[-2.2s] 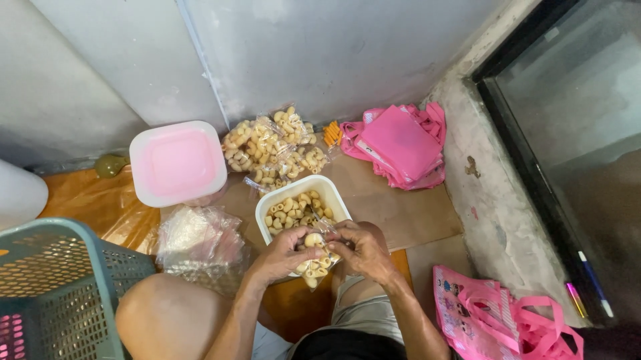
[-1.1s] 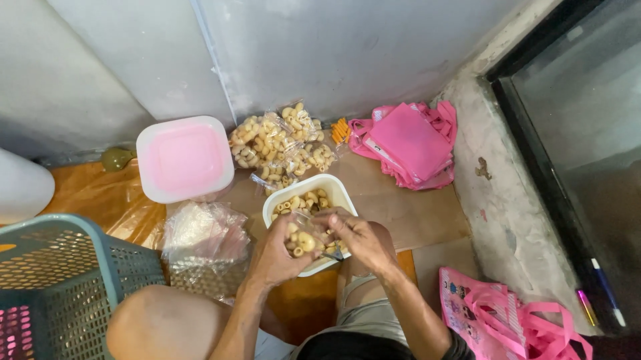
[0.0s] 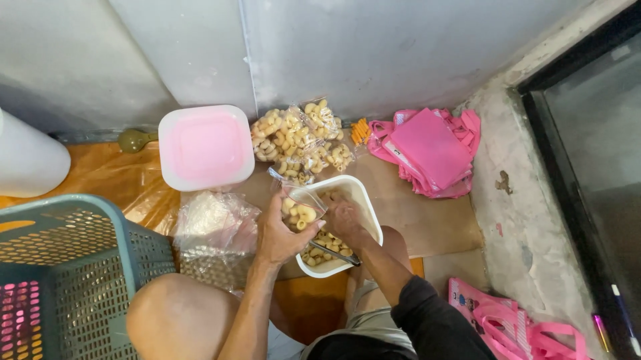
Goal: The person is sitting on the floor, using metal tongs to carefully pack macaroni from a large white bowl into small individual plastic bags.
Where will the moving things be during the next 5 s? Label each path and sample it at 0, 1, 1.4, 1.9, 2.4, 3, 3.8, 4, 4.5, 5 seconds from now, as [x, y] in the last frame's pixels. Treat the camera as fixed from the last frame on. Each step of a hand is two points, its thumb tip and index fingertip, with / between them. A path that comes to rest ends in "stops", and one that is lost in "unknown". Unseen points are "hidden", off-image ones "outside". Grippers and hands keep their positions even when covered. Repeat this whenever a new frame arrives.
clear plastic bag full of macaroni: [299, 212] [318, 218] [320, 218] [330, 225] [338, 244] [337, 256] [339, 248] [335, 246] [343, 252] [345, 257]
left hand: [326, 227]/[298, 194] [333, 233]/[311, 192] [334, 235]/[316, 191] [348, 245]/[330, 205] [335, 227]/[339, 223] [334, 225]/[339, 227] [333, 227]/[319, 215] [326, 221]/[313, 212] [336, 226]/[322, 213] [344, 231]/[330, 217]
right hand: [329, 204]/[326, 200] [331, 205]/[331, 202] [325, 216]/[325, 208] [335, 215]/[333, 207] [345, 219]/[338, 217] [338, 233]/[338, 227] [351, 225]/[357, 213] [348, 229]/[358, 216] [363, 224]/[371, 215] [356, 231]/[367, 218]

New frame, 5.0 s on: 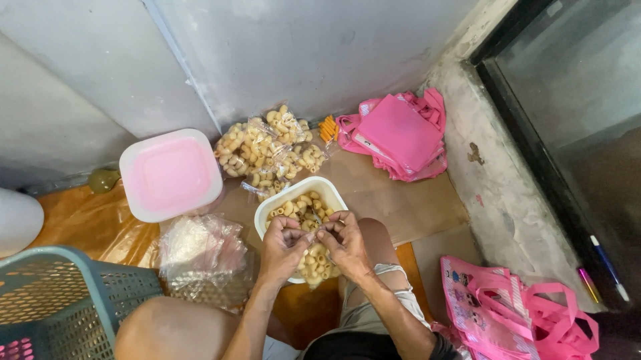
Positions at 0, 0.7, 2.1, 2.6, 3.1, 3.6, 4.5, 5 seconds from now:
clear plastic bag full of macaroni: [316, 262] [311, 264] [319, 261] [306, 267] [295, 271] [298, 246] [248, 129] [248, 129]
metal tongs: [316, 214] [316, 214] [316, 214] [316, 214] [316, 214] [316, 214] [316, 214] [293, 225]
left hand: [311, 236]/[297, 225] [311, 238]/[296, 227] [304, 253]/[296, 242] [309, 245]/[302, 232] [291, 245]/[294, 249] [272, 241]/[279, 241] [100, 323]/[83, 306] [211, 325]/[192, 330]
right hand: [322, 234]/[332, 219] [318, 235]/[326, 226] [345, 234]/[351, 228] [316, 247]/[321, 233] [327, 249]/[333, 239] [337, 273]/[333, 247] [283, 197]/[288, 173] [307, 262]/[298, 244]

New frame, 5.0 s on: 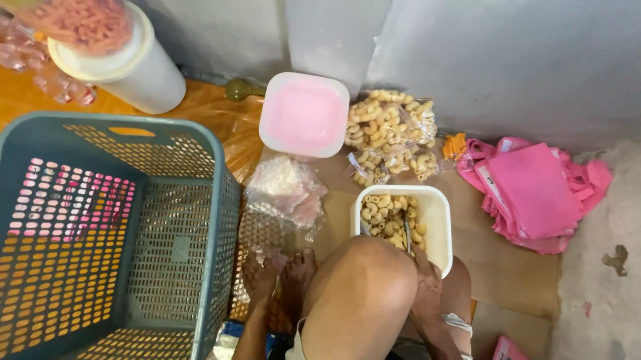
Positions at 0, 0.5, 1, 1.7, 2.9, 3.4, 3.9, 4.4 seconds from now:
small clear plastic bag: [268, 256] [269, 254] [268, 255] [408, 237] [393, 202] [429, 234] [421, 223] [394, 217]
metal tongs: [408, 233] [405, 227] [406, 225] [531, 327] [494, 308] [469, 297] [474, 275] [444, 278]
left hand: [269, 259]/[252, 252] [259, 256]/[247, 250] [259, 253]/[253, 252] [397, 247]/[402, 202] [416, 220]/[411, 220] [447, 262]/[439, 249] [438, 263]/[419, 233] [400, 219]/[403, 211]
right hand: [398, 274]/[398, 252] [396, 263]/[400, 247] [389, 254]/[410, 228] [486, 346]/[494, 301] [462, 341]/[468, 311] [437, 321]/[444, 294] [436, 297]/[440, 277] [417, 305]/[421, 278]

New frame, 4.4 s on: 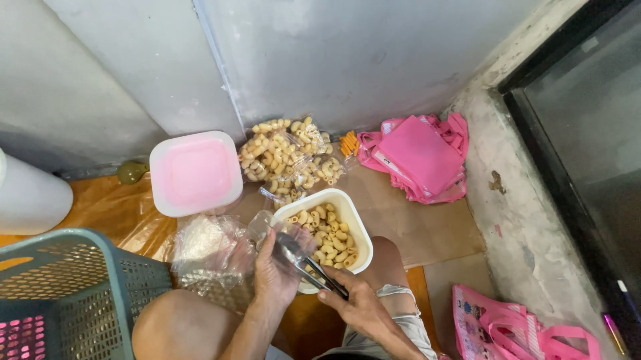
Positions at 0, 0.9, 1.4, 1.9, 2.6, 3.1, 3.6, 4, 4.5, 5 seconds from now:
small clear plastic bag: [270, 234] [250, 233] [249, 236] [272, 235] [277, 236] [259, 231] [248, 233] [247, 231] [248, 231] [258, 228]
metal tongs: [309, 266] [330, 264] [343, 253] [328, 255] [301, 261] [314, 257] [333, 239] [317, 233] [336, 252] [301, 261]
left hand: [273, 234]/[279, 224] [253, 222]/[252, 225] [263, 230]/[263, 232] [300, 237]/[296, 231] [279, 231]/[294, 223] [267, 222]/[270, 220] [250, 222]/[250, 223] [251, 219]/[256, 220] [248, 220]/[256, 220] [264, 222]/[280, 217]
right hand: [324, 296]/[323, 271] [353, 266]/[347, 262] [367, 275]/[357, 254] [346, 276]/[341, 258] [312, 283]/[313, 264] [331, 280]/[330, 255] [349, 263]/[355, 242] [326, 248]/[334, 240] [354, 277]/[354, 253] [320, 288]/[322, 262]

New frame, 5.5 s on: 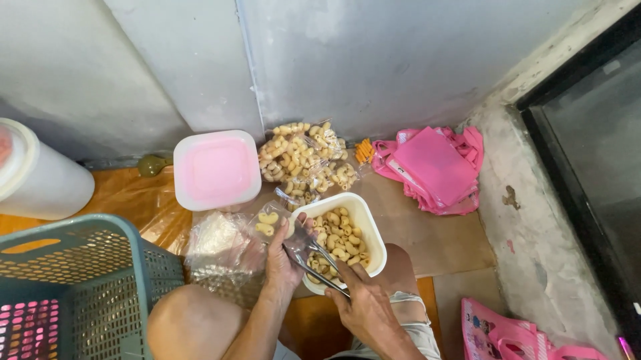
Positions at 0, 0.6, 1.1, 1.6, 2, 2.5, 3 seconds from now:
metal tongs: [317, 261] [344, 251] [329, 247] [351, 248] [327, 249] [323, 250] [319, 245]
left hand: [285, 222]/[300, 215] [277, 222]/[279, 220] [283, 224]/[283, 222] [284, 223]/[286, 216] [284, 218]/[298, 212] [294, 224]/[297, 215] [282, 224]/[287, 215]
right hand: [332, 292]/[339, 263] [365, 282]/[368, 252] [345, 263]/[348, 248] [370, 268]/[367, 252] [340, 273]/[341, 249] [336, 274]/[339, 253] [336, 269]/[339, 246]

